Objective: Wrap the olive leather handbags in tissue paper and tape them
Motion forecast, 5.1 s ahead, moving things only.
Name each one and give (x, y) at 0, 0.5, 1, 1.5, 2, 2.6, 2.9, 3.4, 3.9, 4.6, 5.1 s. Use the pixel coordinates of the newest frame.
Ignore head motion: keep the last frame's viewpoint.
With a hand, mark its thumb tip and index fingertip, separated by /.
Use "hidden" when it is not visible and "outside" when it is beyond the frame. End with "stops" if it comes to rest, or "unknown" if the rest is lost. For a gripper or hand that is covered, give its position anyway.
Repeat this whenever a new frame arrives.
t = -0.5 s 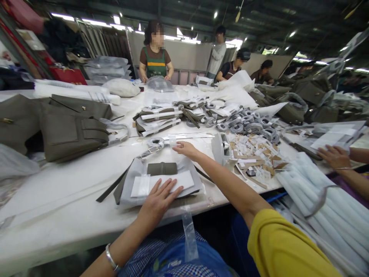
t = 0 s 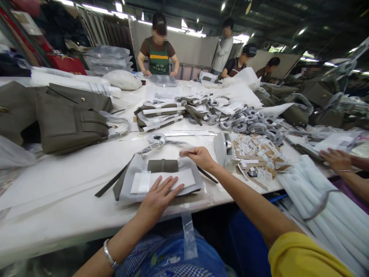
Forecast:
clear tape strip: (181, 160) (183, 179) (187, 183) (186, 174) (183, 174) (186, 178) (186, 175) (178, 140) (183, 161) (187, 184) (187, 187)
right hand: (181, 153)/(179, 154) (192, 193)/(179, 188) (187, 210)/(181, 198) (183, 159)/(185, 147) (184, 156)/(180, 150) (190, 195)/(183, 190) (191, 174)/(186, 173) (175, 123)/(177, 128) (187, 162)/(183, 162) (205, 209)/(192, 206) (197, 222)/(188, 222)

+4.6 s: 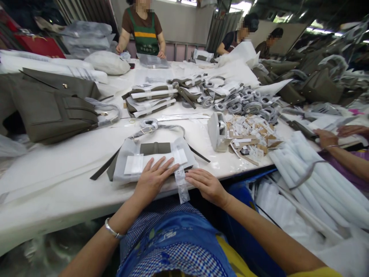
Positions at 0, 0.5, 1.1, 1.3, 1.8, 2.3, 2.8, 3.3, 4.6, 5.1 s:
clear tape strip: (183, 193) (183, 193) (183, 193) (183, 193) (183, 193) (183, 193) (183, 193) (183, 193) (187, 198) (180, 165)
left hand: (164, 175)/(178, 165) (165, 175)/(178, 166) (165, 176)/(178, 166) (162, 176)/(177, 164) (178, 172)/(178, 162) (173, 172)/(178, 162) (172, 172)/(179, 162) (171, 174)/(178, 162) (173, 170)/(178, 161) (170, 170)/(176, 163)
right hand: (196, 183)/(182, 180) (189, 195)/(180, 195) (188, 177)/(180, 175) (183, 176)/(179, 176) (185, 177)/(180, 176) (196, 190)/(186, 187) (190, 197)/(181, 197) (184, 177)/(183, 177) (193, 201)/(184, 203) (182, 161)/(179, 162)

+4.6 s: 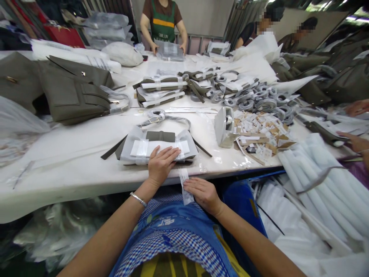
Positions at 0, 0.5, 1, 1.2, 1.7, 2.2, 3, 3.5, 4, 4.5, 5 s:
clear tape strip: (186, 187) (182, 154) stops
right hand: (192, 189)/(182, 190) (185, 151)/(181, 152) (179, 149)/(180, 149) (178, 147)/(179, 147) (177, 143)/(178, 143) (176, 142)/(176, 138) (176, 136)/(175, 136) (176, 135)/(175, 134) (176, 136)/(176, 138) (178, 144)/(180, 140) (176, 140)/(176, 139)

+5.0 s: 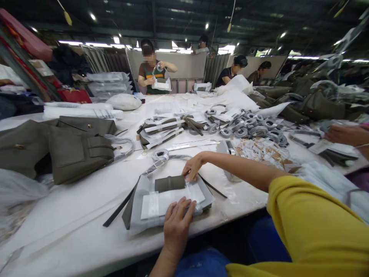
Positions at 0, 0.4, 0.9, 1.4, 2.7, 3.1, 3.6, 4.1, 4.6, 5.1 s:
tissue-wrapped olive handbag: (167, 199) (167, 199) (167, 199) (173, 155) (162, 124) stops
olive handbag with gold clasp: (80, 152) (80, 152) (80, 152) (80, 152) hidden (174, 167) (188, 184) (196, 185) (195, 200) (189, 191)
clear tape strip: (192, 189) (192, 188) (193, 194) (202, 146) hidden hidden hidden hidden hidden hidden
clear tape strip: (197, 205) (197, 205) (197, 205) (206, 159) hidden hidden hidden hidden hidden hidden
left hand: (187, 210)/(195, 202) (187, 210)/(194, 202) (148, 211)/(144, 197) (148, 166)/(138, 155) unknown
right hand: (187, 186)/(185, 181) (185, 187)/(188, 182) (207, 186)/(205, 176) (216, 149)/(216, 135) (197, 192)/(191, 188) (227, 179)/(215, 166) (207, 203)/(214, 179) (216, 197)/(207, 195) (218, 225)/(206, 201) (218, 217)/(201, 193)

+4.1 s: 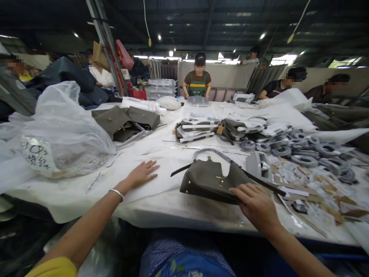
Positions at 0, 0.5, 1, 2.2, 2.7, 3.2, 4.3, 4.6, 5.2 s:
olive handbag with gold clasp: (219, 181) (215, 192) (212, 185) stops
white tissue paper sheet: (147, 178) (147, 178) (147, 178) (147, 178) (147, 178) (138, 177) (214, 180) (215, 180) (221, 178)
left hand: (158, 175)/(161, 166) (199, 197)/(204, 180) (207, 209)/(217, 191) (216, 210)/(221, 193) (215, 209)/(219, 192) (215, 209)/(219, 193) (210, 209)/(212, 193) (210, 209)/(212, 197) (226, 199)/(226, 193)
right hand: (238, 194)/(230, 190) (235, 219)/(228, 193) (236, 215)/(224, 186) (170, 166)/(167, 158) (153, 163)/(153, 161) (152, 170)/(151, 164) (216, 190)/(217, 186) (215, 193)/(209, 179) (213, 192)/(209, 179)

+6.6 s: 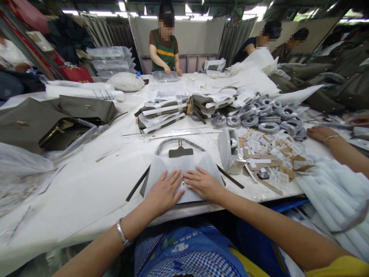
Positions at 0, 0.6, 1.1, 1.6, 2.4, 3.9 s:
white tissue paper sheet: (182, 178) (182, 181) (182, 171) (181, 173) (181, 173) (184, 182)
left hand: (184, 191)/(184, 175) (174, 190)/(180, 175) (173, 167)/(173, 159) (174, 163)/(169, 165) (177, 162)/(173, 168) (180, 194)/(185, 177)
right hand: (189, 187)/(182, 181) (193, 190)/(186, 174) (193, 165)/(192, 158) (191, 165)/(194, 167) (189, 162)/(193, 167) (183, 161)/(180, 160)

